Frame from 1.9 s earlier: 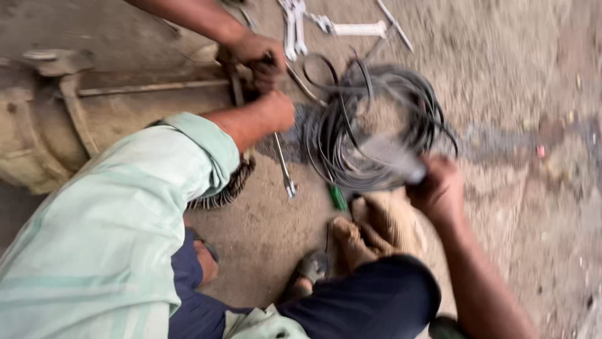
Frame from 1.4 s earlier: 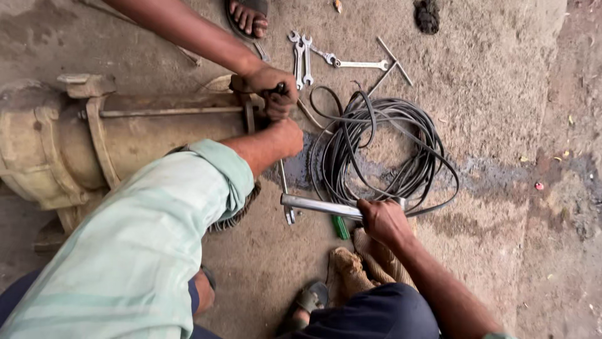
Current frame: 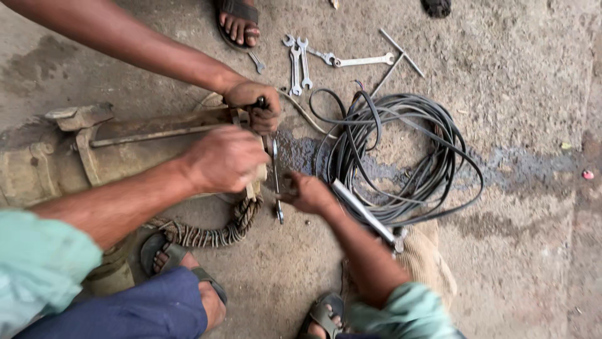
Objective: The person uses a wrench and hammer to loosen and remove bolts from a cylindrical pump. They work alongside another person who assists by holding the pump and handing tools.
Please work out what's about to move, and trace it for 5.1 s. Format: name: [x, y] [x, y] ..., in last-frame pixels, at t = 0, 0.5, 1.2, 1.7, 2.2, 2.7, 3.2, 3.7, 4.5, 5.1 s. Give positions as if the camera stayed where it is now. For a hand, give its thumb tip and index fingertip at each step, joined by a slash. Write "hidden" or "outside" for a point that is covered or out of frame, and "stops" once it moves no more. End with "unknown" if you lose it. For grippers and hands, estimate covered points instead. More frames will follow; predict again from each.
ball-peen hammer with steel handle: [371, 218] [371, 218] [371, 218] [371, 218] [371, 218] [371, 218] [371, 218] [371, 218] [367, 252] [315, 252]
large double open-end wrench: [277, 181] [272, 175] [281, 201] [277, 200] [302, 183] [307, 179] stops
beige cylindrical pump: [127, 169] [118, 179] [113, 182] [108, 183] [103, 180] [93, 170] [104, 169] [108, 165] [124, 163] [124, 171]
left hand: [254, 169]/[256, 161] [254, 166]/[235, 121] [253, 172]/[237, 123] [251, 177]/[230, 122] [244, 172]/[230, 116] [243, 156]/[241, 122] [239, 152]/[237, 109] [225, 157]/[246, 117] [226, 151]/[248, 108] [237, 118]/[232, 100]
right hand: [272, 195]/[282, 173] [265, 175]/[271, 178] [273, 205]/[278, 200] [266, 204]/[269, 196] [290, 194]/[289, 186] [302, 192]/[312, 191] [337, 171]/[341, 175] [317, 178]/[321, 190] [367, 226]/[366, 234] [311, 290]/[325, 260]

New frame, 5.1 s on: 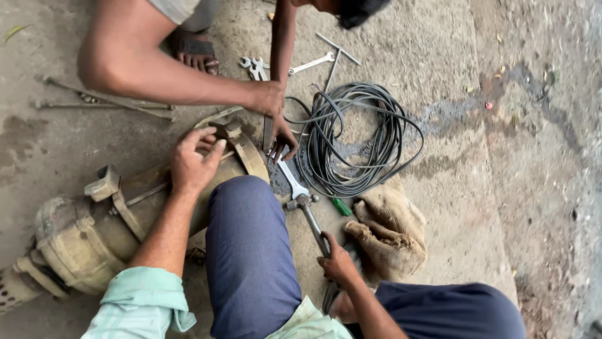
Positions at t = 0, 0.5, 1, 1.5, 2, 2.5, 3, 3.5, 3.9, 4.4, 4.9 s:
ball-peen hammer with steel handle: [314, 229] [307, 232] [309, 232] [312, 231] [315, 228] [342, 176] [342, 176] [342, 176] [316, 217] [353, 164] [382, 107]
flat dark metal chisel: [268, 134] [274, 132] [278, 131] [283, 129] [279, 125] [273, 121] [276, 117] [282, 121] [282, 126] [294, 123] [287, 121]
left hand: [225, 143]/[215, 129] [278, 162]/[280, 129] [302, 133]/[295, 126] [259, 117]/[248, 127] [260, 122]/[246, 129] [258, 120]/[245, 125] [259, 119]/[248, 122] [261, 127]/[247, 128] [264, 130]/[247, 131] [276, 136]/[269, 139] [270, 140]/[270, 134]
right hand: [319, 259]/[322, 233] [298, 242]/[310, 220] [289, 241]/[302, 221] [291, 243]/[303, 220] [294, 246]/[306, 222] [253, 146]/[260, 152] [241, 152]/[239, 153] [273, 170]/[277, 171] [283, 232]/[299, 227] [323, 181]/[332, 179] [328, 124]/[329, 126]

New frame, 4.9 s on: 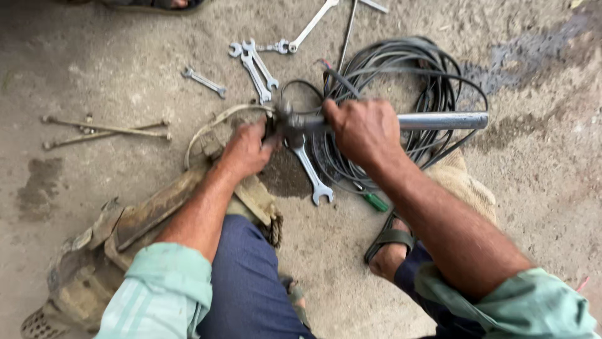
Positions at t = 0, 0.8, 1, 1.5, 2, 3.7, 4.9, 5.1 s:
ball-peen hammer with steel handle: [362, 122] [325, 88] [329, 76] [323, 65] outside outside [363, 20] [339, 44]
right hand: [339, 110]/[341, 112] [337, 81]/[338, 82] [342, 76]/[343, 75] [336, 82]/[339, 76] outside outside [356, 65]/[358, 50] [338, 78]/[334, 72]

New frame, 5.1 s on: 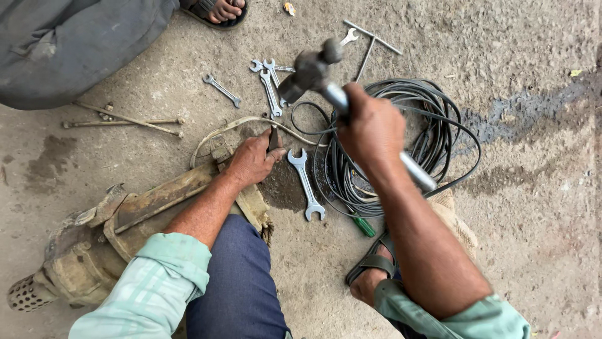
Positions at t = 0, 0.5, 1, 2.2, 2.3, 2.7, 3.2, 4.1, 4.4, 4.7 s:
ball-peen hammer with steel handle: [350, 108] [421, 34] [420, 86] [454, 125] [449, 140] [399, 136] [599, 104] [414, 171] [411, 166] [403, 175]
flat dark metal chisel: [273, 141] [275, 143] [276, 147] [283, 146] [285, 148] [287, 150] [291, 156] [288, 152] [289, 154] [291, 161]
left hand: [281, 151]/[276, 144] [282, 155]/[279, 147] [284, 154]/[278, 144] [289, 156]/[284, 145] [288, 157]/[283, 147] [290, 160]/[285, 145] [291, 165]/[292, 148] [288, 162]/[288, 144] [290, 163]/[288, 149] [291, 173]/[292, 156]
right hand: [347, 112]/[345, 106] [381, 24]/[383, 50] [411, 102]/[414, 93] [434, 136]/[440, 132] [428, 140]/[437, 139] [385, 148]/[398, 141] [561, 51]/[597, 19] [390, 168]/[408, 166] [382, 165]/[401, 162] [374, 175]/[394, 171]

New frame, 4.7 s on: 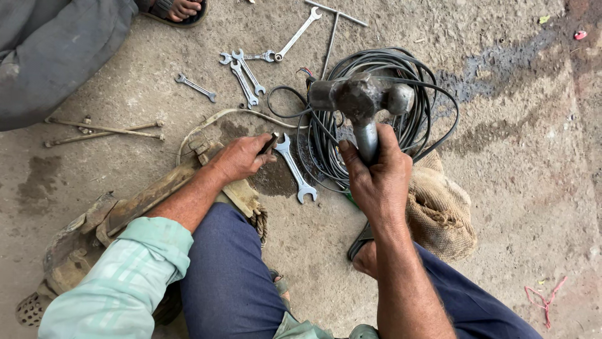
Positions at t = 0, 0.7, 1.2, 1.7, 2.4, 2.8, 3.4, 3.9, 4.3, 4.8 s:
ball-peen hammer with steel handle: [366, 137] [368, 139] [391, 124] [348, 170] [335, 224] stops
flat dark metal chisel: [267, 146] [268, 149] [271, 153] [308, 187] stops
beige cylindrical pump: [143, 231] [143, 231] [143, 231] [143, 231] [159, 230] [157, 228] [162, 225] [161, 226] [163, 223] [163, 229]
left hand: [273, 159]/[272, 143] [277, 163]/[274, 150] [277, 163]/[279, 150] [273, 160]/[274, 153] [200, 127]/[186, 124] [202, 143]/[194, 142] [203, 151]/[197, 149] [202, 151]/[196, 151] [199, 153]/[194, 153] [193, 158]/[189, 158]
right hand: [342, 143]/[361, 137] [344, 151]/[362, 147] [391, 139]/[403, 118] [347, 178]/[354, 169] [324, 215]/[338, 213] [292, 183]/[296, 181] [232, 171]/[235, 165] [269, 156]/[277, 166] [335, 168]/[355, 173] [328, 171]/[350, 173]

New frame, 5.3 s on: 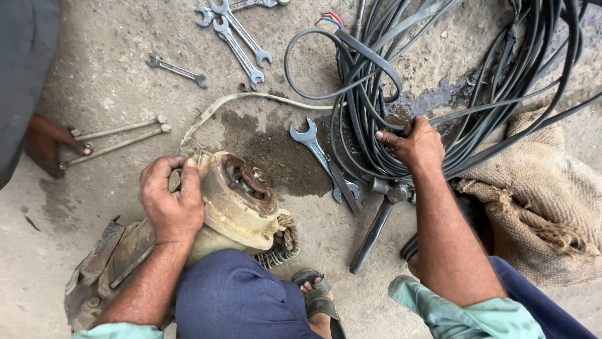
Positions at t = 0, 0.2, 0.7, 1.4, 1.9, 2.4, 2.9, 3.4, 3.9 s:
beige cylindrical pump: [174, 250] [172, 249] [164, 248] [155, 256] [157, 255] stops
left hand: [191, 166]/[187, 164] [194, 160]/[190, 158] [205, 145]/[200, 145] [211, 131]/[207, 130] [209, 126]/[201, 125] [207, 127]/[201, 128] [209, 127]/[201, 128] [210, 126]/[202, 127] [214, 123]/[206, 123]
right hand: [375, 138]/[408, 137] [377, 133]/[410, 132] [358, 172]/[372, 175] outside/[510, 325] outside/[458, 307] outside/[483, 310] outside/[490, 310] outside/[501, 320] outside

